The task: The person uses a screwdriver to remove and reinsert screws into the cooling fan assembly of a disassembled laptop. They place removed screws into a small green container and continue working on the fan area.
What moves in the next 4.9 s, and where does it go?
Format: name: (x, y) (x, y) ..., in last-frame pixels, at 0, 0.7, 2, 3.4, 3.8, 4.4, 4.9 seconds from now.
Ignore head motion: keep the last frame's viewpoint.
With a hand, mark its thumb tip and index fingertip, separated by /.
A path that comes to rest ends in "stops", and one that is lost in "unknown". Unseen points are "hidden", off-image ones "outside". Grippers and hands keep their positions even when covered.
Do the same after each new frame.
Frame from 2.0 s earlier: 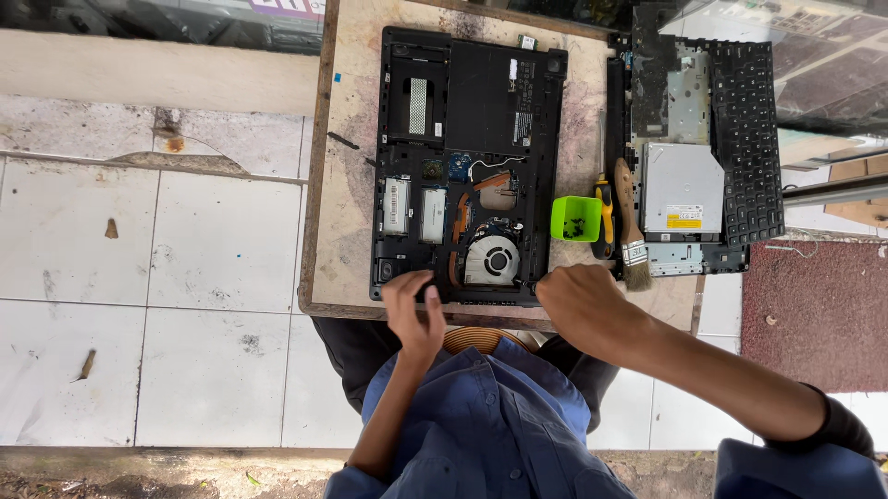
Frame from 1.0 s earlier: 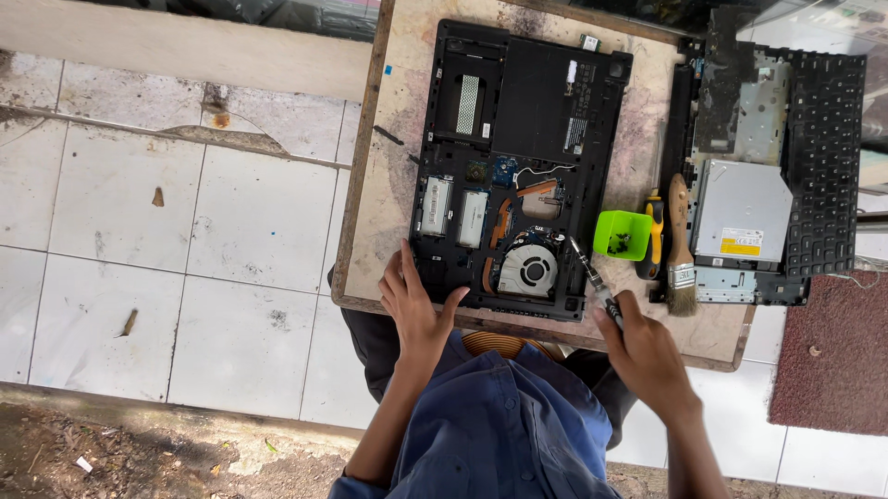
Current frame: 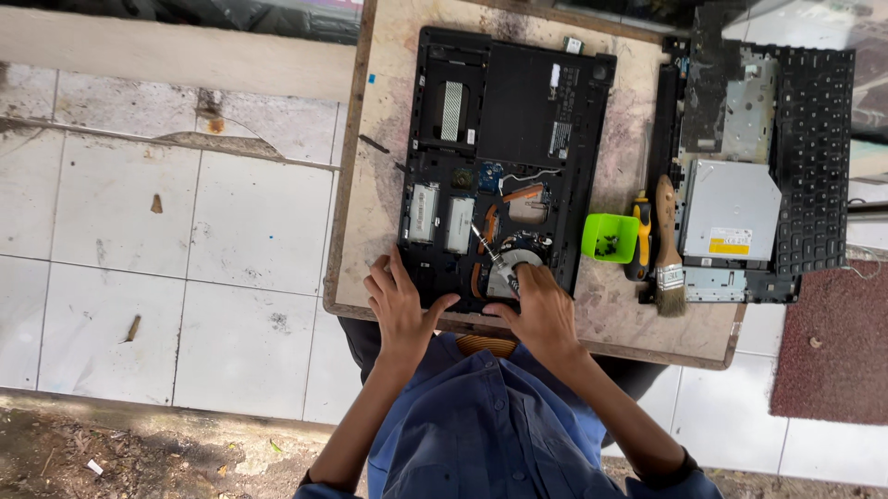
black opened laptop: (506, 173) (499, 177) (496, 194) (461, 170) (456, 168) (470, 163) (464, 170)
gray and black precision screwdriver: (502, 269) (495, 263) (587, 59) (590, 102) (553, 91) (674, 162) (637, 225)
left hand: (461, 297)/(393, 247) (471, 244)/(421, 195) (485, 245)/(421, 200) (531, 161)/(519, 111) (529, 153)/(522, 105) (457, 279)/(406, 246) (458, 314)/(376, 276)
right hand: (485, 306)/(517, 291) (486, 293)/(510, 272) (573, 81)/(585, 84) (565, 112)/(573, 115) (539, 108)/(555, 98) (637, 175)/(646, 185) (589, 253)/(630, 254)

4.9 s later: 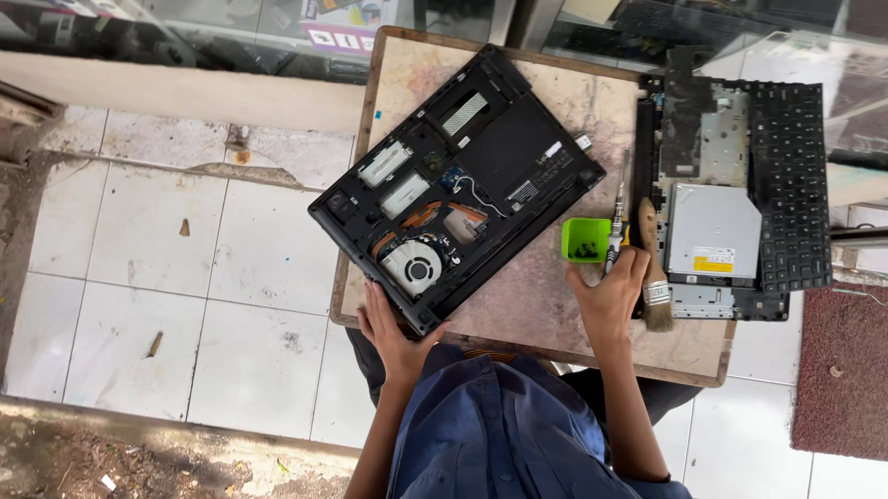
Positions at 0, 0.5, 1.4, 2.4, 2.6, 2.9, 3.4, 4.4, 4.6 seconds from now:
black opened laptop: (458, 190) (456, 192) (446, 186) (448, 183) (449, 182) (449, 183) (445, 182) (443, 181) (437, 192)
gray and black precision screwdriver: (615, 238) (593, 250) (616, 285) (596, 284) (604, 297) (620, 276) (650, 210) (602, 137) (576, 157)
small green container: (586, 241) (577, 241) (556, 279) (555, 280) (549, 287) (549, 287) (604, 231) (603, 111) (603, 111)
left hand: (450, 322)/(375, 285) (451, 323)/(376, 285) (406, 318)/(357, 261) (369, 262)/(342, 241) (373, 259)/(344, 241) (367, 261)/(340, 241) (354, 251)/(328, 229) (356, 253)/(307, 229) (352, 257)/(295, 231)
right hand: (573, 265)/(609, 266) (560, 268)/(590, 267) (589, 293)/(601, 310) (535, 298)/(590, 286) (547, 310)/(586, 303) (574, 297)/(603, 303) (630, 242)/(643, 228) (593, 155)/(597, 165) (562, 173)/(574, 185)

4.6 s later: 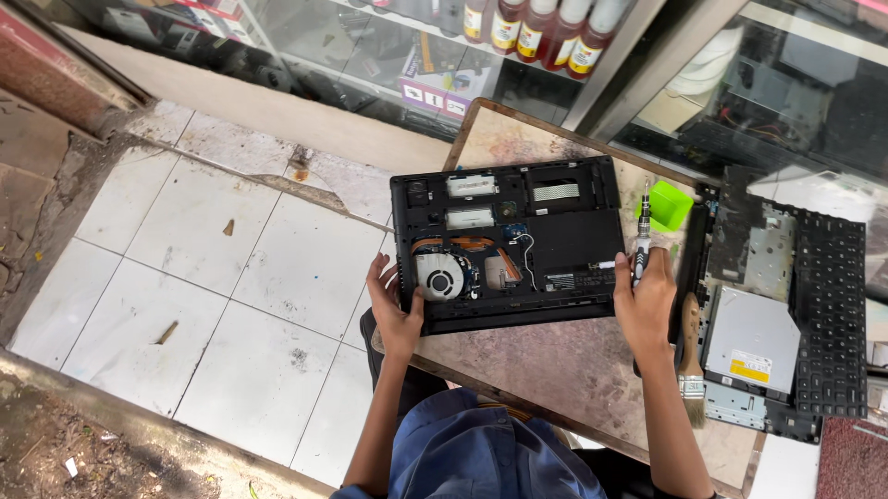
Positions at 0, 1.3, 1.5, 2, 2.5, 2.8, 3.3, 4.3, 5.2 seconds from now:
black opened laptop: (509, 247) (509, 290) (510, 298) (509, 300) (510, 297) (510, 296) (507, 294) (505, 283) (501, 280)
gray and black precision screwdriver: (642, 243) (640, 270) (640, 269) (647, 267) (652, 269) (651, 272) (645, 281) (473, 337) (478, 338)
left hand: (416, 289)/(375, 254) (434, 369)/(405, 338) (430, 378)/(413, 356) (426, 364)/(428, 360) (428, 366)/(421, 357) (439, 365)/(421, 352) (437, 364)/(431, 344) (437, 346)/(428, 343) (434, 341)/(429, 338)
right hand: (627, 254)/(636, 267) (625, 285)/(646, 283) (625, 285)/(646, 285) (631, 281)/(646, 286) (634, 282)/(646, 290) (634, 282)/(647, 292) (629, 283)/(640, 293) (464, 348)/(479, 344) (463, 351)/(482, 349)

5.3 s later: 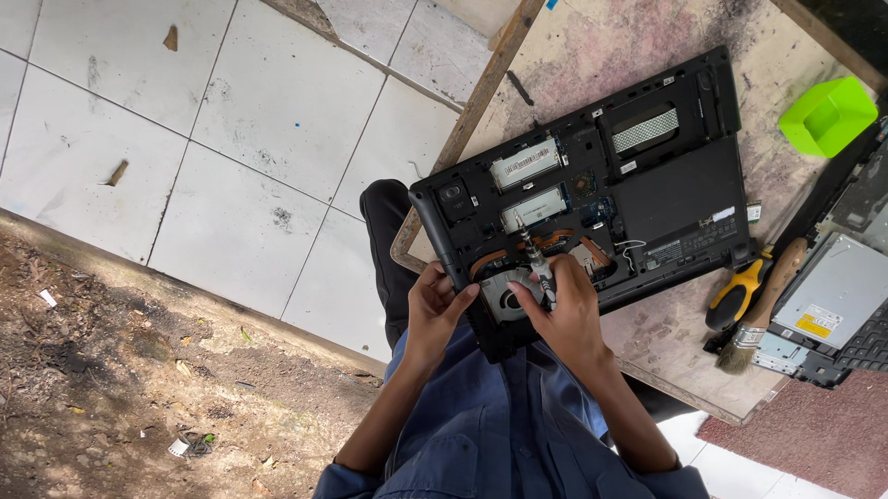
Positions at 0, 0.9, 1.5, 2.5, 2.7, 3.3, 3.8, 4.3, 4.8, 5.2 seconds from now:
black opened laptop: (586, 202) (581, 204) (581, 200) (586, 198) (594, 196) (598, 168) (636, 177) (636, 176) (626, 180) (625, 177)
gray and black precision screwdriver: (540, 268) (531, 263) (514, 250) (756, 263) (762, 252) (766, 221) (726, 287) (748, 273) (742, 281) (742, 281)
silver laptop cooling fan: (509, 297) (509, 297) (509, 297) (509, 297) (509, 297) (509, 297) (509, 297) (509, 297) (501, 200) (522, 189)
left hand: (479, 280)/(471, 270) (469, 283)/(460, 279) (461, 290)/(457, 280) (482, 304)/(459, 278) (477, 299)/(459, 274) (486, 237)/(464, 216) (483, 160)/(474, 125) (491, 158)/(479, 134) (472, 159)/(467, 127) (463, 158)/(461, 125)
right hand: (511, 280)/(535, 280) (505, 272)/(524, 268) (499, 270)/(529, 268) (745, 275)/(772, 264) (751, 263)/(787, 246) (772, 241)/(789, 223) (731, 305)/(745, 303) (765, 279)/(765, 270) (513, 178)/(525, 166) (549, 164)/(542, 148)

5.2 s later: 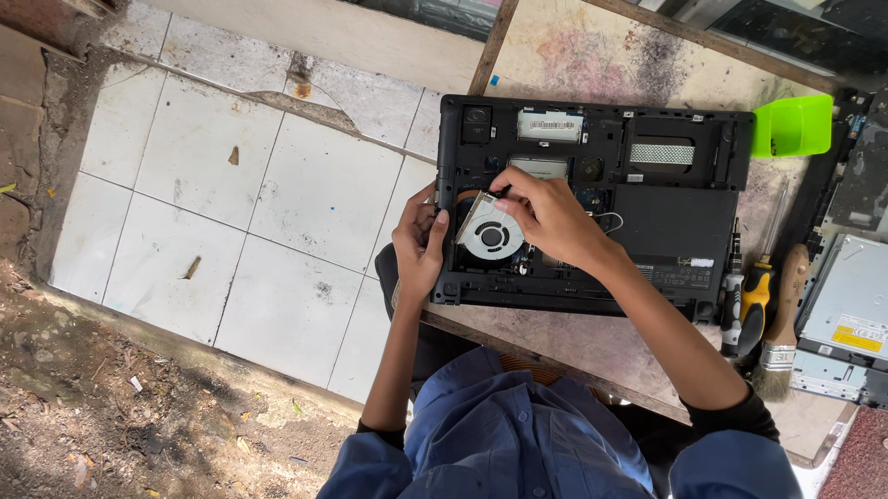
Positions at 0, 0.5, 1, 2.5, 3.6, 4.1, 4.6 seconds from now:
silver laptop cooling fan: (491, 231) (491, 239) (484, 243) stops
left hand: (436, 212)/(432, 186) (436, 213)/(432, 186) (437, 214)/(433, 186) (435, 214)/(431, 187) (442, 236)/(429, 196) (432, 246)/(429, 222) (464, 238)/(436, 224)
right hand: (501, 205)/(492, 194) (492, 203)/(474, 194) (479, 210)/(467, 205) (476, 212)/(460, 209) (481, 220)/(475, 214) (503, 257)/(499, 237) (518, 257)/(501, 249)

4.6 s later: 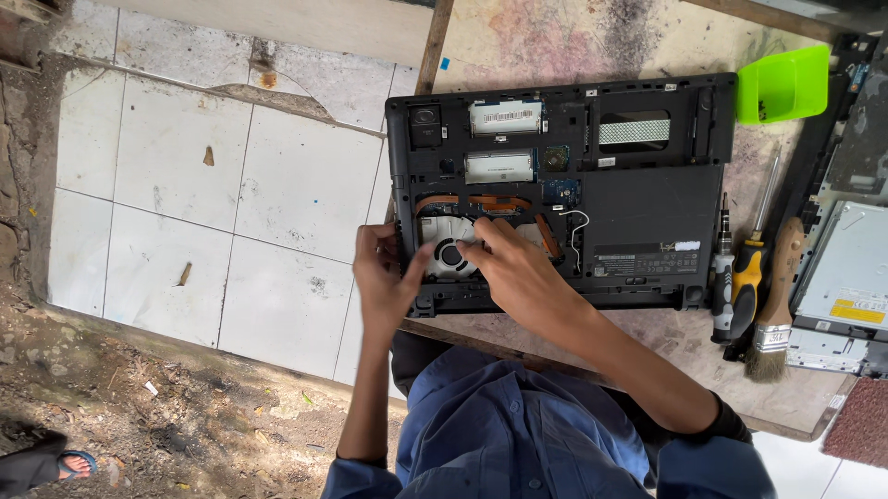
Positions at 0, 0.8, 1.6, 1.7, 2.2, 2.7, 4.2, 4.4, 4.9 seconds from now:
black opened laptop: (561, 198) (555, 218) (550, 230) (549, 231) (548, 231) (540, 232) (548, 238) (549, 237) (552, 243)
gray and black precision screwdriver: (723, 272) (723, 272) (723, 272) (723, 272) (723, 272) (738, 258) outside outside outside
silver laptop cooling fan: (450, 248) (454, 277) (461, 295) (460, 296) (459, 295) (462, 296) (465, 296) (465, 295) (473, 303)
left hand: (427, 244)/(398, 231) (434, 264)/(395, 253) (441, 288)/(400, 280) (441, 289)/(398, 280) (449, 280)/(397, 279) (453, 281)/(396, 268) stops
right hand: (488, 260)/(468, 252) (498, 291)/(464, 284) (532, 305)/(477, 281) (535, 303)/(491, 282) (543, 299)/(482, 279) (708, 286)/(742, 266) outside outside outside

